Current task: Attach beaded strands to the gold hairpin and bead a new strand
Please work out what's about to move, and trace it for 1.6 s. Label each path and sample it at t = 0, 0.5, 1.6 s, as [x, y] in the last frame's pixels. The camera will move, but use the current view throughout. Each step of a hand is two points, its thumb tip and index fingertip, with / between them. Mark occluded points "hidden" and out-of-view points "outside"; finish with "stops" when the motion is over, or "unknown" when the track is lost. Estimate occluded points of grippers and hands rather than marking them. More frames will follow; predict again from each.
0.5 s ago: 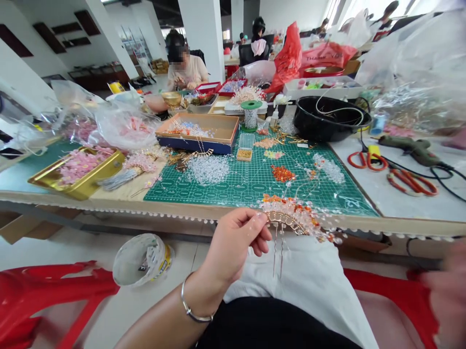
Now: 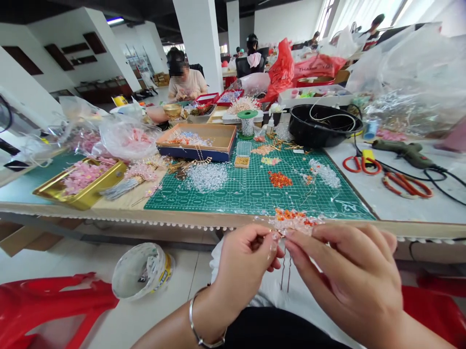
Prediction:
gold hairpin with orange and clear beads: [291, 227] [270, 207] [280, 223]
left hand: [279, 235]/[280, 244] [249, 213]/[254, 224] [263, 227]/[267, 240]
right hand: [295, 243]/[292, 239] [310, 267]/[294, 248] [296, 244]/[297, 254]

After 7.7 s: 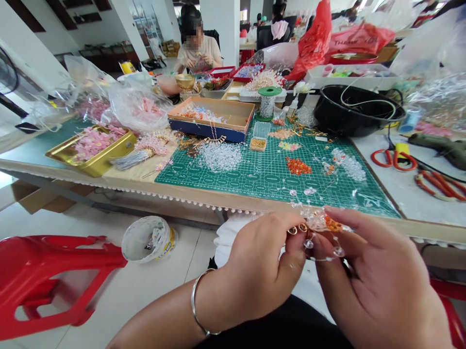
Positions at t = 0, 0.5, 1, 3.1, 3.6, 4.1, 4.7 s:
gold hairpin with orange and clear beads: [315, 226] [333, 267] [354, 287] [361, 254] [350, 81] [422, 39] [413, 48]
red-handled wire cutters: [439, 186] [439, 186] [439, 186] hidden hidden hidden [438, 79]
left hand: [303, 243]/[310, 227] [319, 263]/[326, 270] [334, 276]/[340, 285] [333, 245]/[334, 252] [348, 60]/[337, 72] [410, 50]/[414, 52] [405, 57]/[401, 63]
right hand: [313, 237]/[310, 215] [369, 247]/[333, 234] [346, 255]/[337, 259] [422, 189]/[398, 195] unknown

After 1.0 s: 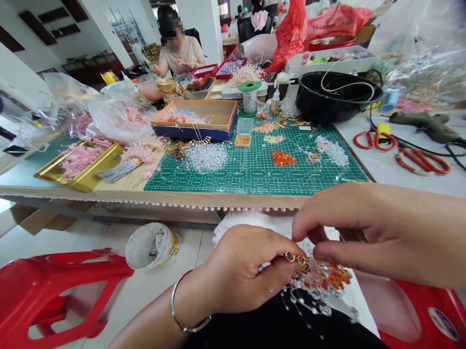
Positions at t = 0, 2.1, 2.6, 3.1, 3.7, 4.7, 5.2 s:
gold hairpin with orange and clear beads: [317, 272] [318, 241] [313, 70] [381, 19] [376, 28] [367, 42] [354, 37]
red-handled wire cutters: [421, 161] hidden hidden hidden [382, 88] [366, 93] [386, 95]
left hand: [299, 263]/[306, 271] [292, 235]/[295, 241] [307, 50]/[300, 62] [370, 31]/[375, 33] [369, 39]/[368, 44] [360, 46]/[352, 56] [347, 33]/[343, 41]
right hand: [311, 243]/[302, 247] [388, 170]/[369, 178] unknown

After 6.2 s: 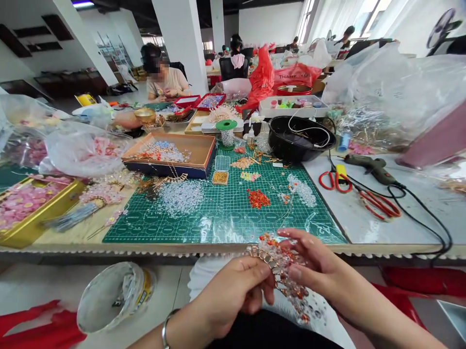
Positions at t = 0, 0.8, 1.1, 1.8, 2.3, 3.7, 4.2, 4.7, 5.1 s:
gold hairpin with orange and clear beads: [282, 271] [264, 263] [240, 247] [213, 211] [220, 220] [196, 220] [215, 229] [219, 228] [214, 228]
beaded wire strand: [285, 199] [280, 199] [288, 205] [277, 295] [267, 309] [262, 305] [275, 314] [274, 313] [272, 310]
left hand: [272, 261]/[272, 284] [252, 262]/[254, 282] [236, 258]/[230, 267] [236, 248]/[220, 244] [251, 259]/[226, 253] [228, 252]/[204, 255] [247, 268]/[221, 259] [249, 267]/[224, 261] [245, 264]/[220, 257]
right hand: [289, 261]/[279, 233] [276, 193]/[278, 187] [277, 188]/[280, 187] [281, 285]/[285, 295] [264, 293]/[270, 310] [248, 280]/[253, 283] [248, 277]/[259, 293] [249, 274]/[256, 293] [252, 267]/[258, 291]

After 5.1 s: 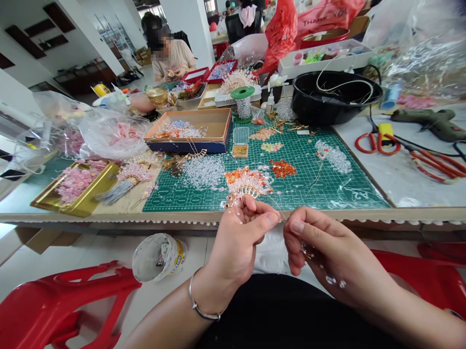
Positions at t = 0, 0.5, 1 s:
left hand: [282, 216]/[253, 213] [277, 218]/[252, 216] [274, 227]/[251, 224]
right hand: [290, 218]/[296, 240] [292, 218]/[295, 231] [291, 219]/[294, 236]

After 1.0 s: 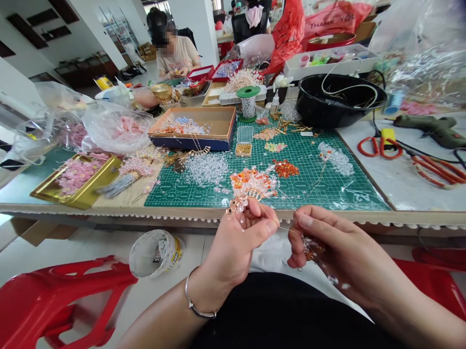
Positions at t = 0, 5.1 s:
gold hairpin with orange and clear beads: [250, 189] [271, 283]
beaded wire strand: [315, 252] [289, 268]
left hand: [281, 223]/[257, 219] [264, 263]/[267, 270]

